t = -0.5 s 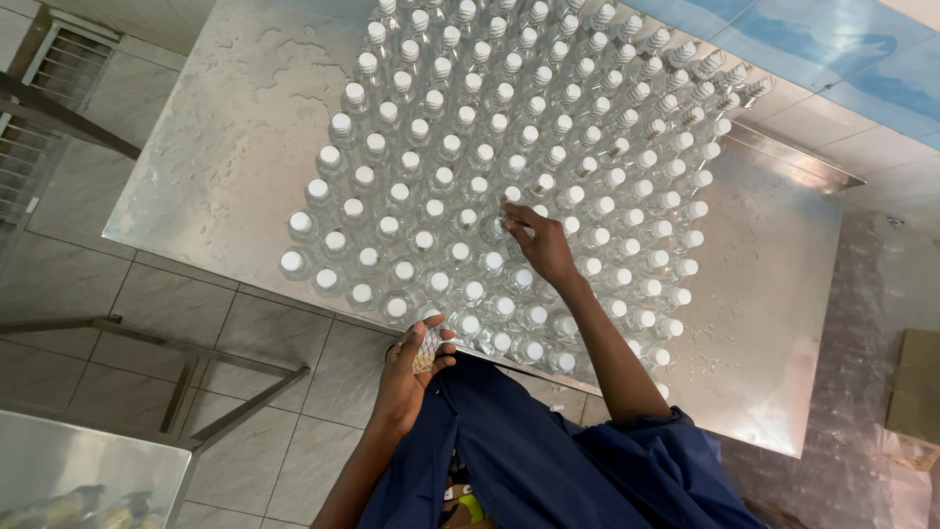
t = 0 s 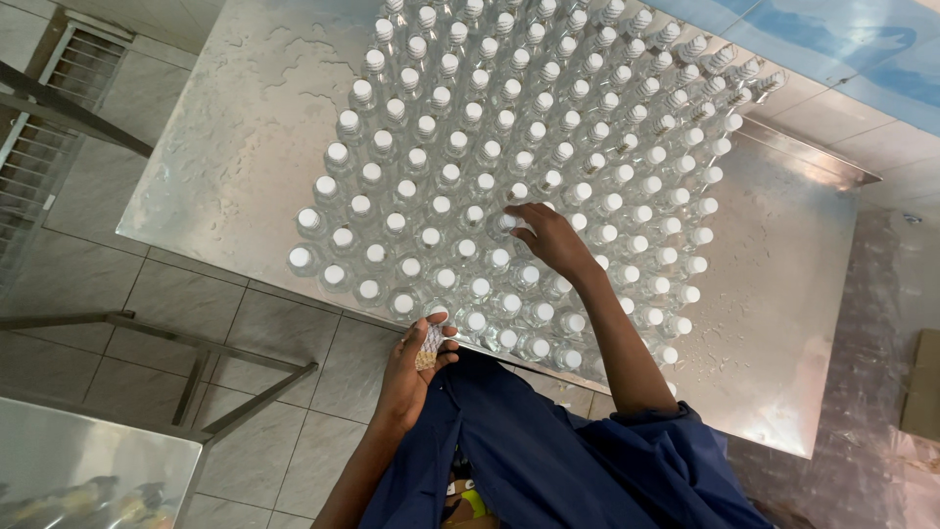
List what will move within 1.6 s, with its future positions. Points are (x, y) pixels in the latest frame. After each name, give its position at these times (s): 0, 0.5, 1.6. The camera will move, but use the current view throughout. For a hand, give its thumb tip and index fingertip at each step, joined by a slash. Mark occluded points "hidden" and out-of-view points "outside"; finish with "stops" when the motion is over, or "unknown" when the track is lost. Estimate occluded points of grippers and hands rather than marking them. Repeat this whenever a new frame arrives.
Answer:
stack of clear printed plastic cap seals: (429, 347) (425, 349) (448, 356)
left hand: (422, 327)/(443, 316) (417, 329)/(440, 318) (446, 328)/(476, 328)
right hand: (514, 231)/(506, 209) (517, 235)/(506, 208) (469, 343)/(464, 324)

